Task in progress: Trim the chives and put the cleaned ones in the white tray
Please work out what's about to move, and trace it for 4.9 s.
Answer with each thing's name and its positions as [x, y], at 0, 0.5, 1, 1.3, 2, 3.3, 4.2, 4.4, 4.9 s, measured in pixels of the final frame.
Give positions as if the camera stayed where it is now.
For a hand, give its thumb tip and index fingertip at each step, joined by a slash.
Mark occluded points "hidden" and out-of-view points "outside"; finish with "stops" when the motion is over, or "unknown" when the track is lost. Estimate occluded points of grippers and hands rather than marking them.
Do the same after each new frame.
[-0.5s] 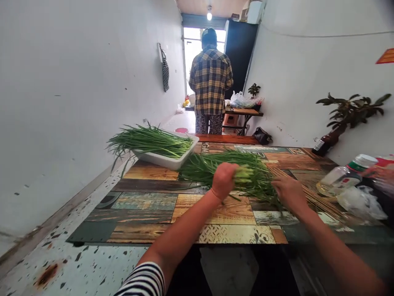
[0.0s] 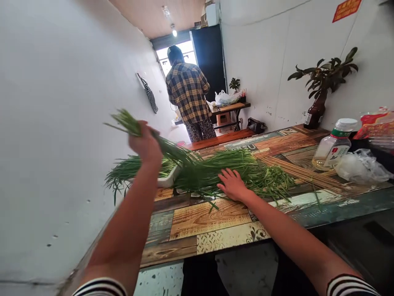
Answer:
bunch of green chives: [195, 182] [196, 184] [198, 186] [200, 185] [198, 187] [200, 187] stops
right hand: [218, 185]/[218, 177] [253, 160]/[251, 159] [251, 168]/[249, 170] [249, 188]/[247, 190] [243, 188]/[236, 189] [245, 192]/[238, 187] [251, 182]/[249, 182] [258, 178]/[256, 178] unknown

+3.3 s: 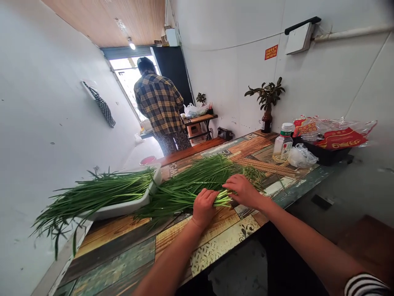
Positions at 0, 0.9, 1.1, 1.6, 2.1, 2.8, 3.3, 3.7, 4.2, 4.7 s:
right hand: [229, 193]/[222, 190] [232, 182]/[230, 183] [237, 177]/[236, 178] unknown

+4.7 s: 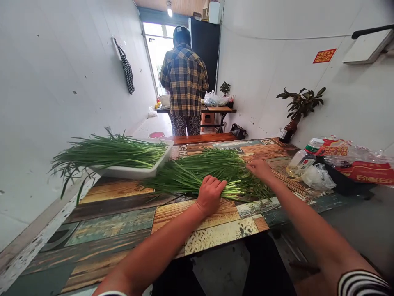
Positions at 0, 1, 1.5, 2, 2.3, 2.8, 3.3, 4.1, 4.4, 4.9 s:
left hand: [222, 187]/[226, 184] [231, 197]/[229, 192] [228, 193]/[228, 192] [229, 195]/[227, 192] [228, 193]/[226, 193] [229, 194]/[228, 192] [228, 192]/[227, 192] [227, 192]/[228, 189] [226, 192]/[227, 190] [228, 192]/[230, 187]
right hand: [246, 167]/[246, 167] [241, 197]/[238, 197] [250, 179]/[254, 183] [246, 179]/[252, 182] [255, 178]/[257, 182] [234, 191]/[232, 194] [240, 180]/[236, 182] [243, 164]/[243, 164] [251, 170]/[250, 171] [240, 186]/[238, 188]

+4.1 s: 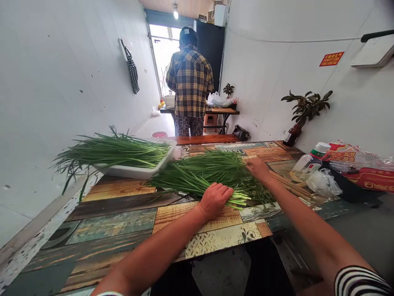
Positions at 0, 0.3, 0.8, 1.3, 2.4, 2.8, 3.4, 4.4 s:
right hand: [246, 167]/[246, 167] [254, 173]/[253, 174] [243, 190]/[241, 191] [240, 191]/[236, 190] [234, 193]/[232, 191] [240, 183]/[238, 185] [255, 171]/[256, 173] [235, 192]/[231, 191]

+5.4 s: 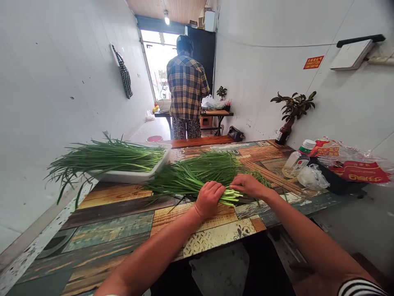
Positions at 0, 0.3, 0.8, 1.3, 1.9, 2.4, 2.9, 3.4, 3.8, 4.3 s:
right hand: [230, 188]/[229, 190] [234, 181]/[232, 183] [234, 179]/[239, 189] [241, 166]/[240, 166] [244, 178]/[238, 175] [236, 192]/[230, 193] [243, 183]/[246, 192] [238, 167]/[237, 168] [240, 181]/[235, 181] [234, 188]/[230, 187]

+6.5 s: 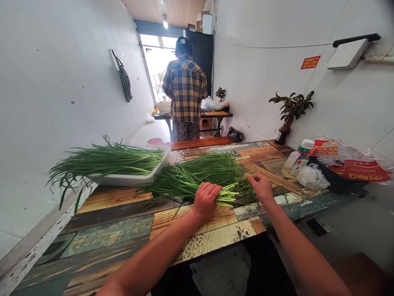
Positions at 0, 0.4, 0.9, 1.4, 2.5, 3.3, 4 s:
bunch of green chives: [189, 187] [190, 187] [192, 188] [191, 187] hidden [123, 151] [124, 156]
right hand: [245, 175]/[248, 184] [227, 183]/[236, 190] [237, 190]/[239, 193] [233, 176]/[233, 177] [206, 184]/[205, 175] stops

